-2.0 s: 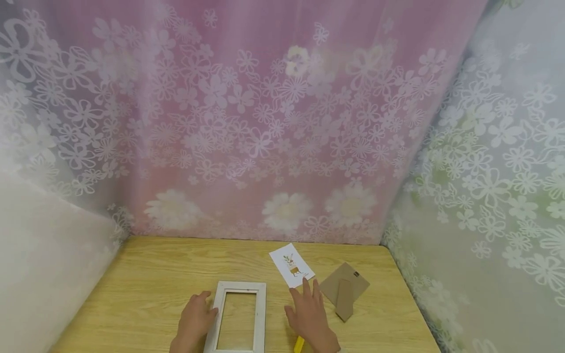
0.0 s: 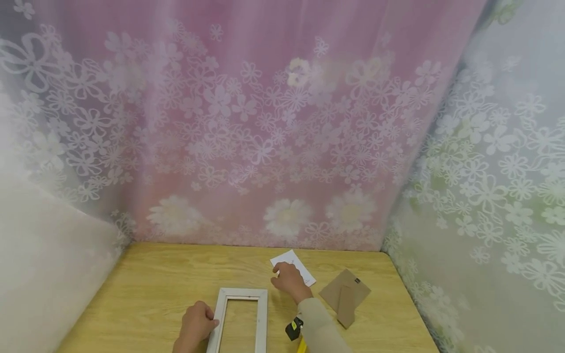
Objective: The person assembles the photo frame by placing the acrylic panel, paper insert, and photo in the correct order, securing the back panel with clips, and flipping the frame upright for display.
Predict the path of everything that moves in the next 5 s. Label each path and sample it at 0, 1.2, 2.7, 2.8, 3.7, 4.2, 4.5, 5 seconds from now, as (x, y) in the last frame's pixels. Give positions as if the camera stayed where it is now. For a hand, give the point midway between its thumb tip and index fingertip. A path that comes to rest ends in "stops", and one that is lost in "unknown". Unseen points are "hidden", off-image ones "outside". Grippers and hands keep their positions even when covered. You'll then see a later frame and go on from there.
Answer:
clear acrylic panel: hidden hidden (245, 269) (244, 269) (245, 268) (251, 267) (254, 266) (258, 266)
right hand: (278, 274) (269, 267) (260, 270) (260, 270) (266, 272) (272, 267) (275, 270) (279, 263)

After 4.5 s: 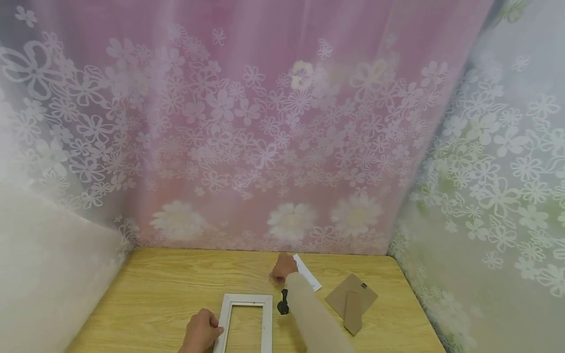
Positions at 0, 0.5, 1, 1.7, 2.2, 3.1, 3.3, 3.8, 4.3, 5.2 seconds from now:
clear acrylic panel: (259, 271) (262, 271) (266, 271) (269, 273) (271, 277) (272, 285) (273, 287) (272, 295) (271, 304) (266, 318)
right hand: (280, 275) (284, 268) (287, 272) (290, 274) (293, 278) (296, 286) (297, 291) (297, 301) (295, 307) (292, 324)

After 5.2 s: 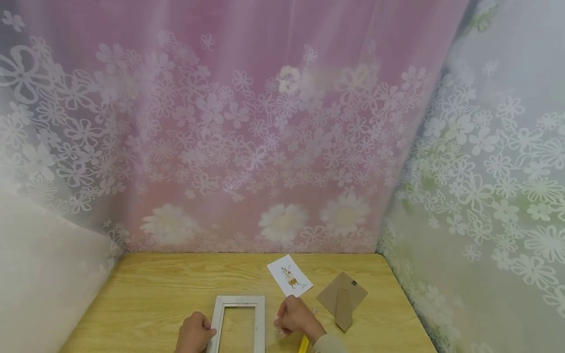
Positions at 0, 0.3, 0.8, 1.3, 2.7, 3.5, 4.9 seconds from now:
clear acrylic panel: (259, 318) (254, 323) (246, 328) (241, 331) stops
right hand: (284, 322) (280, 326) (273, 332) (267, 336) (258, 342) stops

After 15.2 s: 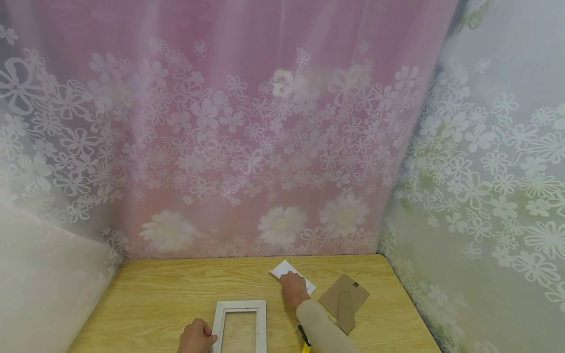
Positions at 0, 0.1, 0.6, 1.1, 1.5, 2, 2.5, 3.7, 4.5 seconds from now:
white deer picture card: (292, 280) (292, 280) (294, 281) (297, 283) (298, 287) (297, 286) (297, 285) (289, 283) (286, 291)

